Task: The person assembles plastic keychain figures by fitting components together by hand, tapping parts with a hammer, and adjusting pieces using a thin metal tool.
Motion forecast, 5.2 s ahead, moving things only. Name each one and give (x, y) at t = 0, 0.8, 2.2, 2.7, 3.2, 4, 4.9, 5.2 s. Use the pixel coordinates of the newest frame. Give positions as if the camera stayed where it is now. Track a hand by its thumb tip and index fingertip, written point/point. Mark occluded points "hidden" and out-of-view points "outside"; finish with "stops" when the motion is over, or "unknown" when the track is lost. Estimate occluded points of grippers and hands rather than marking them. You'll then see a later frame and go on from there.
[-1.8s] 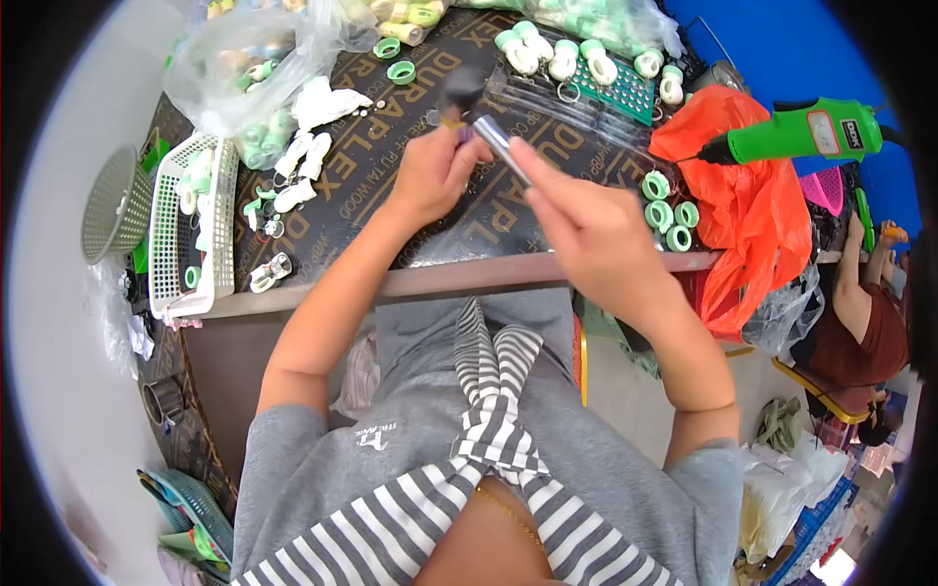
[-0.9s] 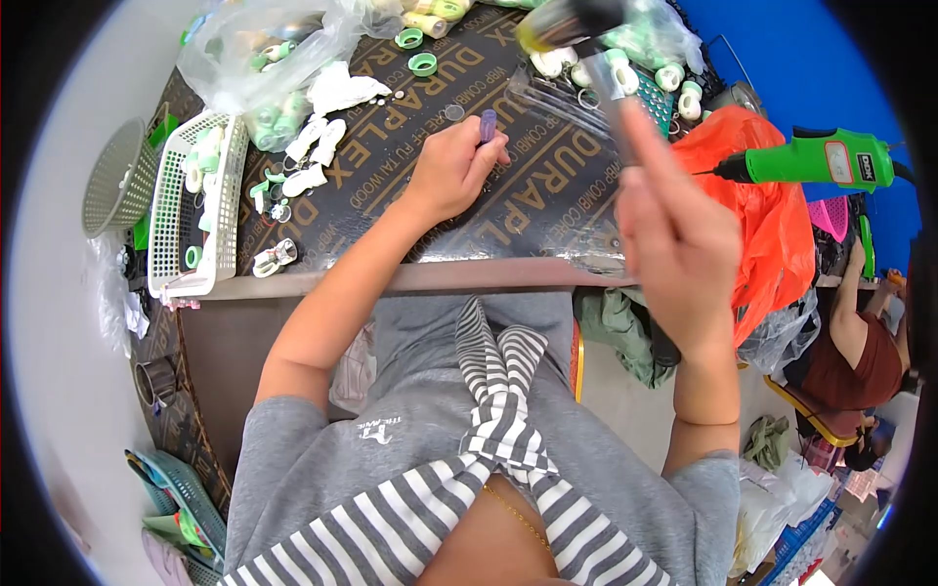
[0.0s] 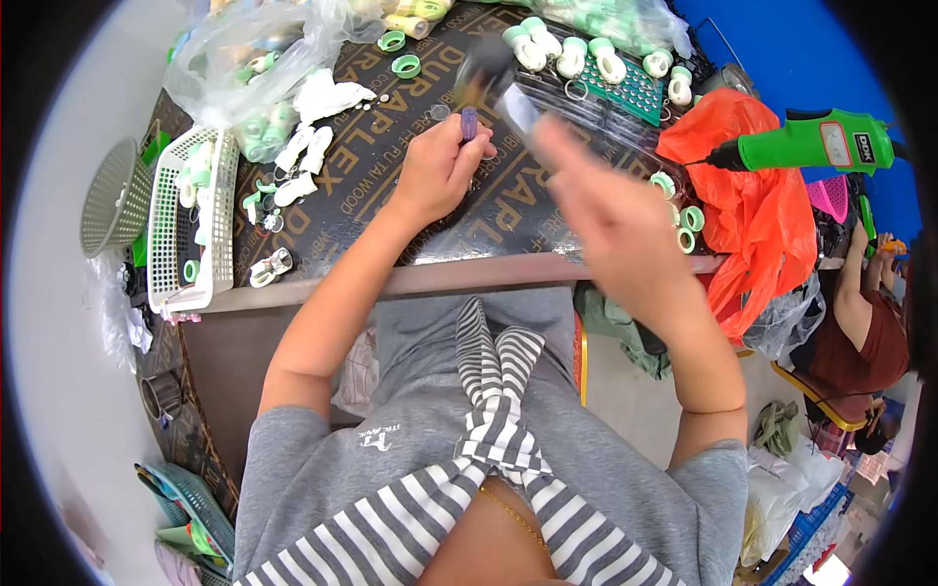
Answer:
small mallet with black grip: (545, 141) (588, 198) (572, 185) stops
thin screwdriver with purple handle: (469, 126) (471, 130) hidden hidden hidden (512, 192) (485, 206) (487, 226)
white and green shoe keychain figure: hidden (460, 163) (468, 188) (464, 190) (460, 191) (454, 188) (464, 199) (454, 197)
left hand: (482, 139)/(481, 139) (479, 162)/(484, 132) (475, 203)/(476, 175) (467, 195)/(471, 170) (459, 200)/(467, 176) (442, 198)/(456, 177) (474, 220)/(467, 193) (473, 208)/(458, 189)
right hand: (554, 180)/(542, 120) (589, 187)/(585, 159) (484, 167)/(500, 165) (483, 174)/(492, 173) (474, 181)/(501, 180) (521, 194)/(526, 194) (496, 239)/(490, 206) (488, 240)/(484, 206)

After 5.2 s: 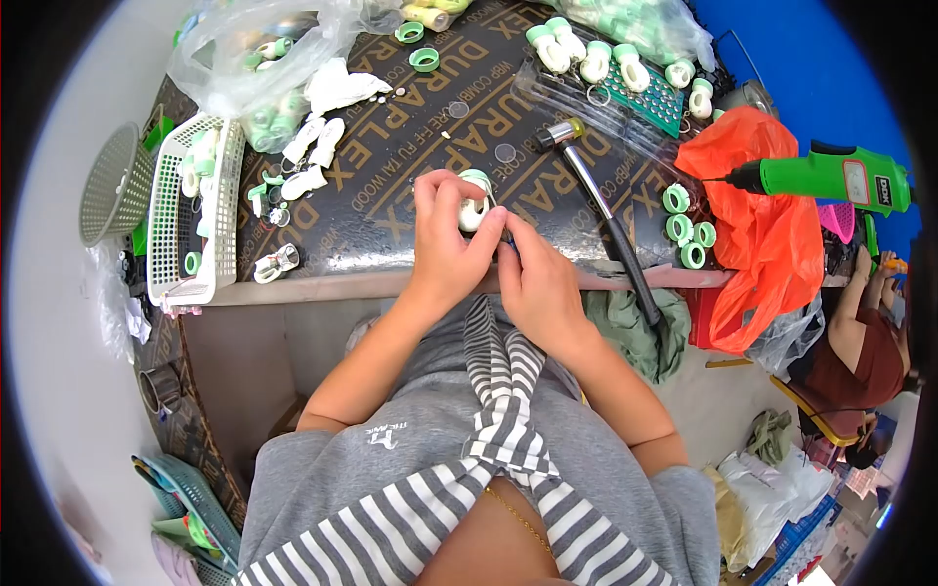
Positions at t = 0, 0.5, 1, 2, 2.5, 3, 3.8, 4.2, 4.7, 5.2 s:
thin screwdriver with purple handle: (506, 234) (513, 223) (517, 211) (523, 191) (548, 194) (539, 202) (514, 187) (528, 212) (521, 218) (522, 221)
white and green shoe keychain figure: (473, 202) (486, 211) (498, 189) (495, 203) (463, 174) (457, 193) (444, 182) (455, 178) stops
left hand: (492, 214)/(478, 194) (501, 203)/(489, 193) (507, 178)/(492, 176) (477, 186)/(476, 187) (480, 185)/(464, 159) (485, 192)/(445, 160) (453, 208)/(432, 155) (453, 200)/(458, 154) (461, 186)/(456, 147) (472, 162)/(466, 150)
right hand: (506, 248)/(504, 213) (525, 244)/(516, 216) (529, 226)/(537, 231) (528, 201)/(525, 200) (546, 217)/(540, 188) (529, 211)/(515, 188) (497, 209)/(490, 177) (529, 237)/(527, 193) (529, 232)/(530, 217) (521, 227)/(519, 210)

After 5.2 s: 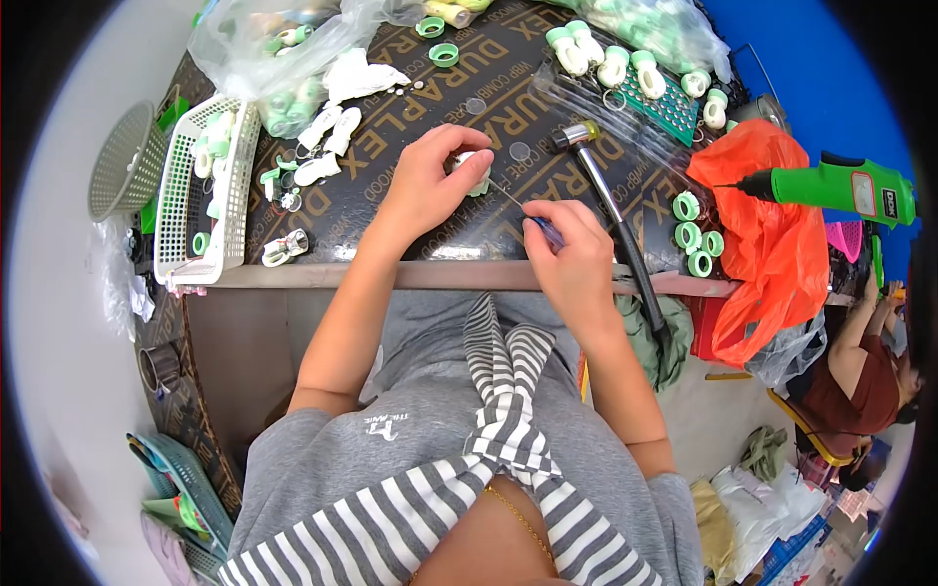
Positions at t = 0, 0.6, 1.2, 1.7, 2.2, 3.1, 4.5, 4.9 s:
thin screwdriver with purple handle: (533, 218) (519, 214) (524, 218) (510, 223) (501, 202) (484, 166) (455, 140) (464, 146)
left hand: (488, 157)/(482, 145) (485, 147)/(490, 155) (483, 145)/(489, 155) (478, 148)/(488, 157) (475, 143)/(483, 152) (479, 175)/(495, 151) (471, 154)/(480, 149) (480, 164)/(486, 157)
right hand: (533, 224)/(532, 207) (516, 219)/(518, 205) (519, 216)/(521, 207) (504, 224)/(509, 217) (501, 199)/(505, 190) (496, 177)/(505, 175) (591, 194)/(608, 171) (599, 197)/(607, 175)

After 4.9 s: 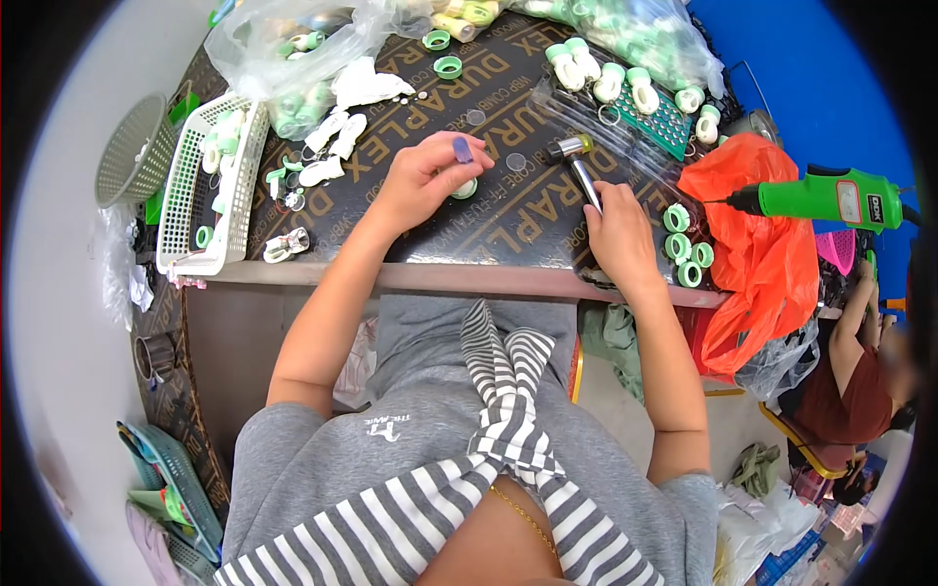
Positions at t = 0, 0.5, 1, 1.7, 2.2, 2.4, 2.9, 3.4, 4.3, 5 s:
small mallet with black grip: (601, 215) (569, 256) (544, 269) (598, 271) (585, 267) (577, 261) (598, 213) (610, 238) stops
thin screwdriver with purple handle: (463, 154) (490, 191) (490, 188) (492, 184) (492, 183) (492, 182) (497, 193) (502, 188) hidden (531, 169)
white and green shoe keychain figure: (463, 186) (464, 167) (462, 166) (458, 165) (455, 162) (454, 162) (465, 173) (476, 183) (500, 180) (492, 180)
left hand: (477, 171)/(484, 165) (494, 199)/(497, 182) (485, 191)/(494, 179) (488, 188)/(494, 172) (482, 187)/(487, 173) (483, 188)/(488, 172) (481, 200)/(500, 182) (477, 183)/(492, 166) (504, 127)/(505, 153) (496, 137)/(502, 163)
right hand: (591, 207)/(599, 186) (564, 264)/(560, 234) (551, 291)/(549, 234) (583, 297)/(595, 235) (575, 291)/(586, 232) (568, 281)/(576, 223) (595, 211)/(594, 177) (487, 206)/(499, 178) (517, 165)/(531, 166) (535, 166)/(551, 167)

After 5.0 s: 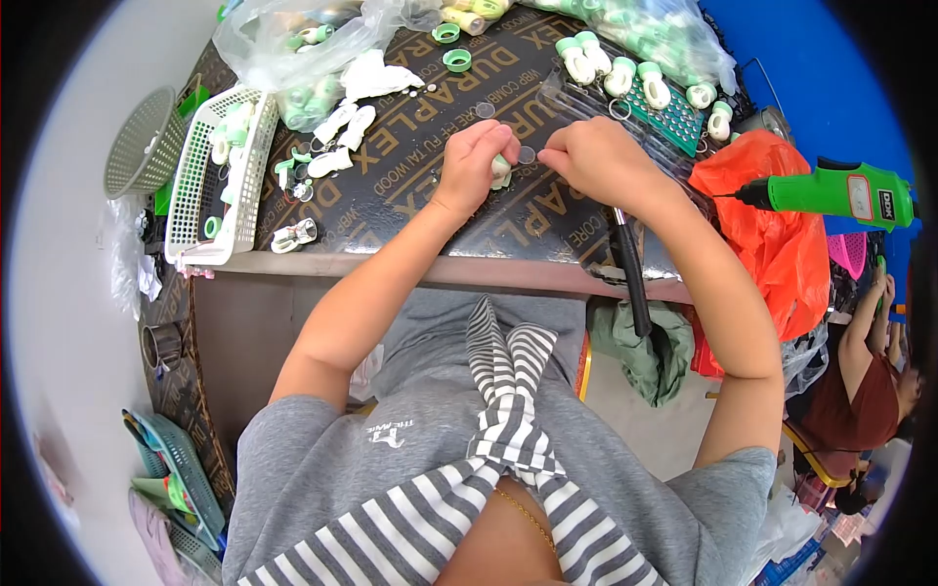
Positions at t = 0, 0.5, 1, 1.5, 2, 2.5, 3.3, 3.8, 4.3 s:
thin screwdriver with purple handle: (539, 161) (551, 169) (511, 224) (529, 134) (529, 148) (530, 160) (531, 184) (535, 224) (561, 195)
white and green shoe keychain figure: (500, 171) (499, 172) (483, 185) (500, 163) (500, 164) (495, 157) hidden hidden (499, 208)
left hand: (504, 129)/(511, 155) (509, 130)/(514, 158) (509, 184)/(493, 173) (509, 121)/(499, 135) (519, 124)/(511, 134) (495, 118)/(498, 136) (522, 131)/(513, 141) (528, 154)/(511, 162) (541, 155)/(514, 174)
right hand: (543, 158)/(560, 160) (554, 166)/(560, 171) (508, 234)/(513, 213) (505, 123)/(521, 136) (530, 138)/(543, 146) (536, 160)/(541, 160) (545, 197)/(551, 197) (535, 243)/(535, 212) (585, 169)/(567, 182)

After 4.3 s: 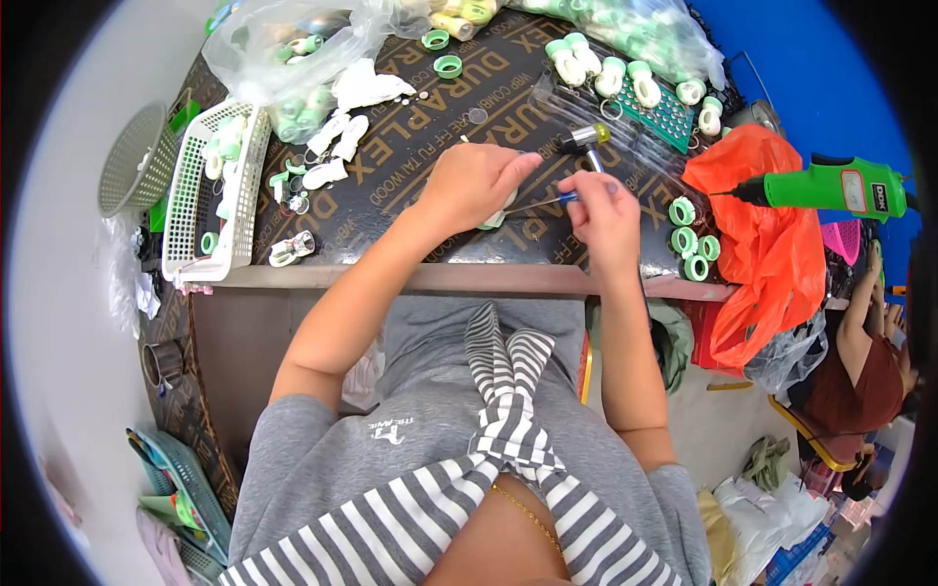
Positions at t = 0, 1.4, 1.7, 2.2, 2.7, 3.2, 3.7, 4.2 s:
thin screwdriver with purple handle: (557, 199) (549, 232) (545, 227) (544, 223) (528, 228) (534, 232) (525, 221) (525, 183)
white and green shoe keychain figure: (497, 214) (462, 184) (495, 184) (497, 185) (493, 185) (493, 185) (476, 176) (482, 168)
left hand: (536, 160)/(510, 180) (450, 184)/(455, 158) (501, 196)/(498, 166) (509, 193)/(497, 170) (506, 197)/(491, 177) (502, 195)/(500, 169) (493, 196)/(472, 167) (497, 154)/(488, 156)
right hand: (580, 172)/(562, 185) (551, 242)/(551, 221) (543, 239)/(547, 219) (539, 233)/(543, 213) (528, 258)/(526, 231) (536, 248)/(534, 219) (522, 232)/(523, 208) (513, 190)/(513, 180)

